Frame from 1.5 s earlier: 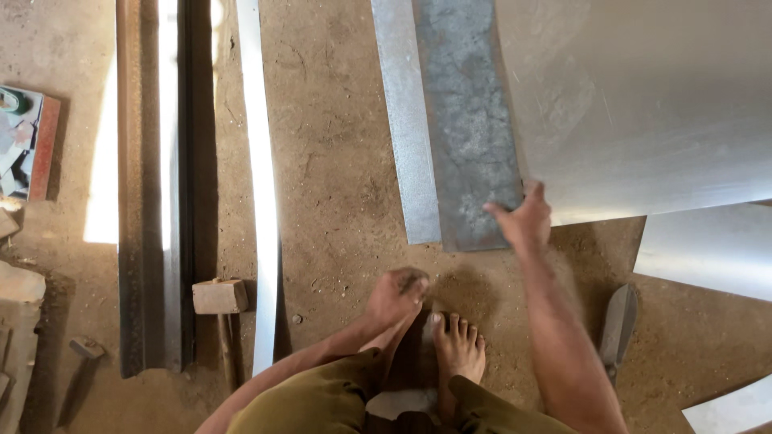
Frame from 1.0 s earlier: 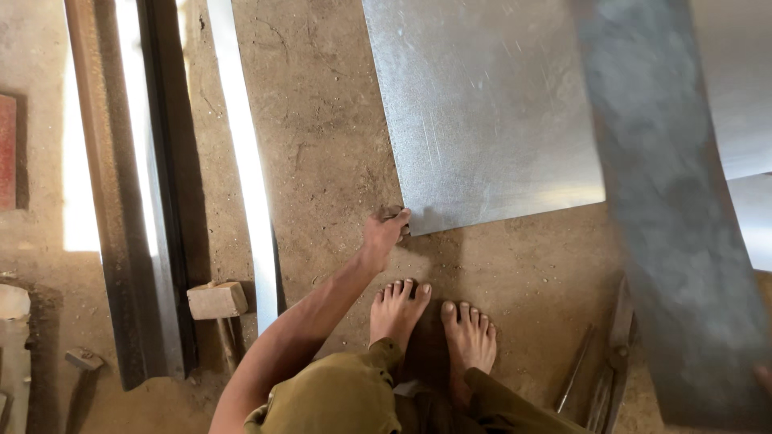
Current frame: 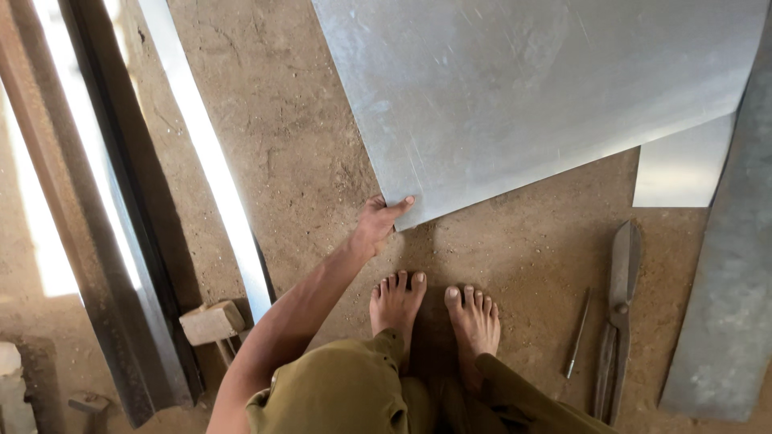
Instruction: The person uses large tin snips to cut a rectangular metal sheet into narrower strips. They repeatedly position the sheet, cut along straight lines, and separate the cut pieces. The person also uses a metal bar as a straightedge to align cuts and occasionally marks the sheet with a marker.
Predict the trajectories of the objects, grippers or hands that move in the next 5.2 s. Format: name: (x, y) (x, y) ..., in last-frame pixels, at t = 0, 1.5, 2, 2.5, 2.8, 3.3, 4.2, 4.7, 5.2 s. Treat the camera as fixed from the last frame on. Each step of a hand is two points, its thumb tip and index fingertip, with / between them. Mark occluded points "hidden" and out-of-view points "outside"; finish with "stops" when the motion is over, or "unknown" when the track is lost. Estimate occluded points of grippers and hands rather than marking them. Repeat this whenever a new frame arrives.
large galvanized metal sheet: (537, 78) (534, 128) (520, 139) (510, 131) (518, 133) (517, 119) (512, 99) (510, 100) (507, 90)
large tin snips: (619, 311) (485, 252) (480, 248) (480, 247) (480, 244) (473, 228) (470, 222) (476, 235) (465, 213)
left hand: (414, 198)/(414, 197) (441, 225)/(443, 216) (441, 229)/(443, 220) (439, 225)/(441, 221) (439, 228)/(436, 226) (443, 237)/(434, 246) (435, 226)/(417, 245) (428, 208)/(416, 226) (429, 213)/(415, 229)
right hand: (460, 307)/(458, 288) (460, 313)/(461, 301) (458, 316)/(460, 307) (456, 315)/(459, 307) (458, 319)/(458, 309) (456, 315)/(463, 307) (463, 322)/(476, 321) (536, 371)/(540, 362) (529, 361)/(539, 360)

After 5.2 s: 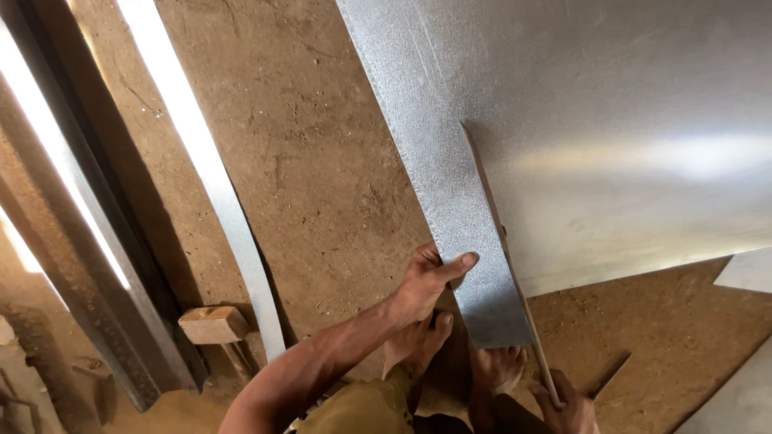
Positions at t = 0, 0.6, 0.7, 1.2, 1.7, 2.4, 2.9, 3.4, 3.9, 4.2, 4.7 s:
large galvanized metal sheet: (603, 121) (610, 95) (608, 107) (615, 121) (614, 123) (616, 102) (632, 113) (625, 90) (613, 87) (615, 86) (688, 80)
large tin snips: (502, 235) (488, 185) (488, 187) (469, 136) (461, 124) (441, 78) (429, 56) (414, 31) outside outside (530, 335)
narrow galvanized metal strip: hidden (435, 169) (438, 171) (434, 174) (429, 156) (418, 146) (424, 162) (415, 138) (417, 155) (416, 149) (392, 164)
left hand: (470, 260)/(450, 275) (472, 274)/(452, 287) (471, 275)/(456, 287) (468, 289)/(442, 311) (463, 276)/(434, 297) (464, 287)/(437, 307) (467, 309)/(463, 320) (465, 290)/(451, 308) (469, 306)/(448, 327) (463, 291)/(450, 311) (461, 276)/(443, 297)
right hand: (536, 384)/(544, 378) (526, 359)/(538, 320) (527, 357)/(535, 329) (517, 341)/(533, 293) (511, 319)/(519, 309) (508, 276)/(503, 264) (492, 238)/(476, 230) (473, 244)/(471, 237) (457, 192)/(460, 179) (457, 188)/(463, 172) (488, 316)/(510, 312)

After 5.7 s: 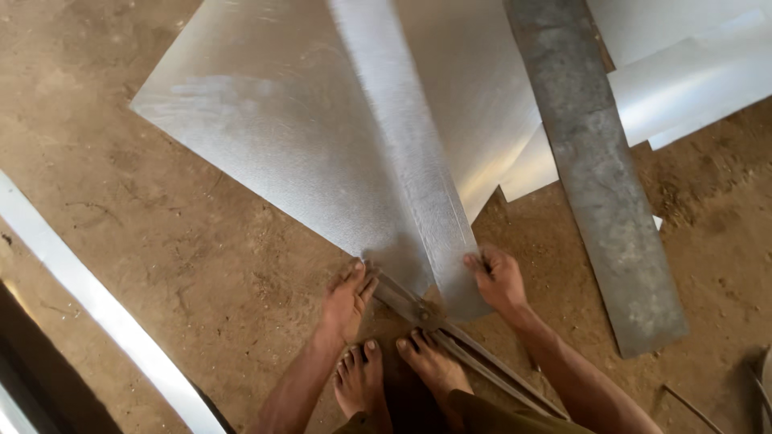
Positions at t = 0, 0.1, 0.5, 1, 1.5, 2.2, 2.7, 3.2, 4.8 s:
large galvanized metal sheet: (332, 102) (337, 105) (341, 107) (320, 108) (280, 130) (284, 156) stops
narrow galvanized metal strip: (404, 133) (443, 140) (473, 143) (472, 160) (377, 219) (381, 216) (399, 200) (403, 192) (363, 222)
left hand: (360, 268)/(366, 260) (365, 262)/(369, 256) (367, 249)/(371, 252) (336, 248)/(336, 261) (192, 323)/(232, 316) (255, 342)/(253, 336) (260, 332)/(246, 326) (254, 332)/(249, 324) (236, 331)/(222, 325)
right hand: (469, 260)/(474, 269) (463, 261)/(465, 270) (473, 265)/(469, 269) (463, 269)/(461, 260) (297, 336)/(297, 343) (312, 317)/(308, 319) (343, 320)/(338, 323) (390, 309)/(382, 308) (465, 130)/(512, 91)

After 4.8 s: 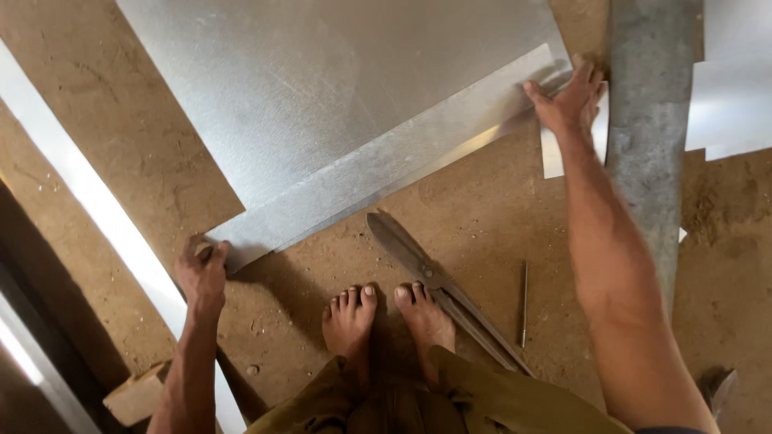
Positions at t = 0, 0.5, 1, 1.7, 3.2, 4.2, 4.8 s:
narrow galvanized metal strip: (386, 163) (381, 168) (406, 157) (397, 158) (391, 162) stops
left hand: (226, 245)/(213, 236) (234, 235)/(214, 232) stops

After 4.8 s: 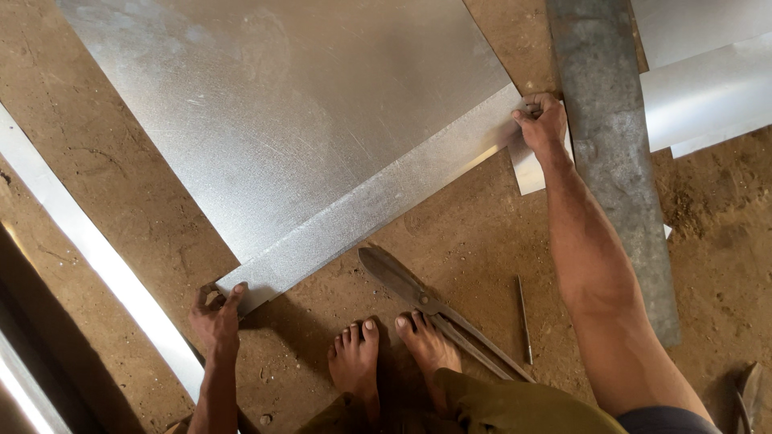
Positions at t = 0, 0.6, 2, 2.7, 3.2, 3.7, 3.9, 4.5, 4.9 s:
dark weathered metal straightedge plate: (609, 139) (609, 139) (609, 139) (627, 162) (668, 222) (695, 276) stops
narrow galvanized metal strip: (376, 197) (377, 196) (378, 200) (387, 199) (382, 205) (374, 199) (380, 197) (355, 198) (281, 218)
wide rectangular galvanized metal piece: (675, 106) (675, 106) (675, 106) (675, 106) (675, 106) (675, 106) (657, 118) (666, 108) (593, 125)
left hand: (243, 286)/(222, 285) (243, 286)/(222, 284) (243, 288)/(219, 286) (238, 289)/(219, 287) (238, 290)/(221, 286) (214, 277)/(199, 271) (220, 279)/(206, 273) (189, 282)/(179, 279) (364, 331)/(349, 328)
right hand: (510, 108)/(521, 97) (510, 108)/(521, 98) (511, 112)/(523, 97) (601, 221)/(675, 193) (697, 275)/(707, 280) (615, 153)/(656, 172) (621, 139)/(655, 166) (716, 107)/(713, 115) (626, 147)/(631, 140)

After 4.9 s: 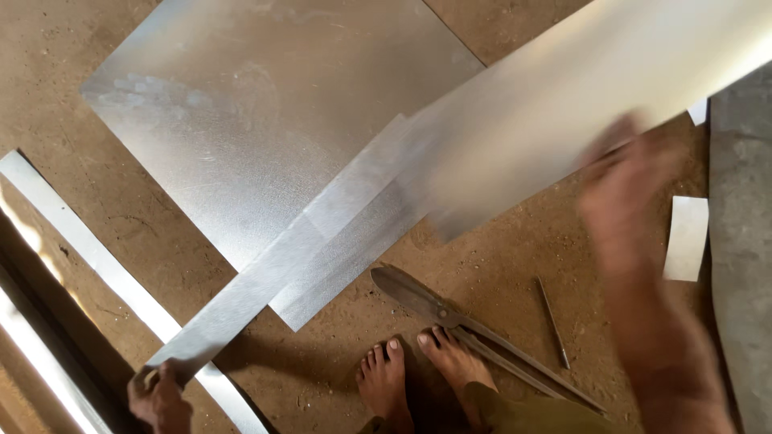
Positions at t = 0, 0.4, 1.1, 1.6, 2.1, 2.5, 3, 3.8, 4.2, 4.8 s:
narrow galvanized metal strip: (287, 253) (248, 250) (228, 258) (228, 258) (228, 258) (228, 258) (228, 258) (262, 235) (351, 246) (372, 257)
wide rectangular galvanized metal piece: (585, 102) (401, 212) (400, 201) (392, 205) (386, 198) (392, 202) (394, 188) (385, 249) stops
left hand: (394, 347)/(380, 345) (389, 351)/(381, 342) (273, 292)/(265, 297) (268, 292)/(264, 295) (267, 288)/(259, 286) (268, 290)/(260, 287) (255, 297)/(248, 295) (212, 281)/(204, 282) (312, 279)/(305, 280) (315, 319)/(299, 307)
right hand: (618, 122)/(626, 112) (377, 257)/(377, 261) (387, 254)/(390, 249) (388, 252)/(387, 248) (392, 245)/(391, 241) (391, 247)/(390, 238) (391, 246)/(391, 242) (405, 303)/(407, 309) (497, 125)/(521, 109) (475, 141)/(494, 127)

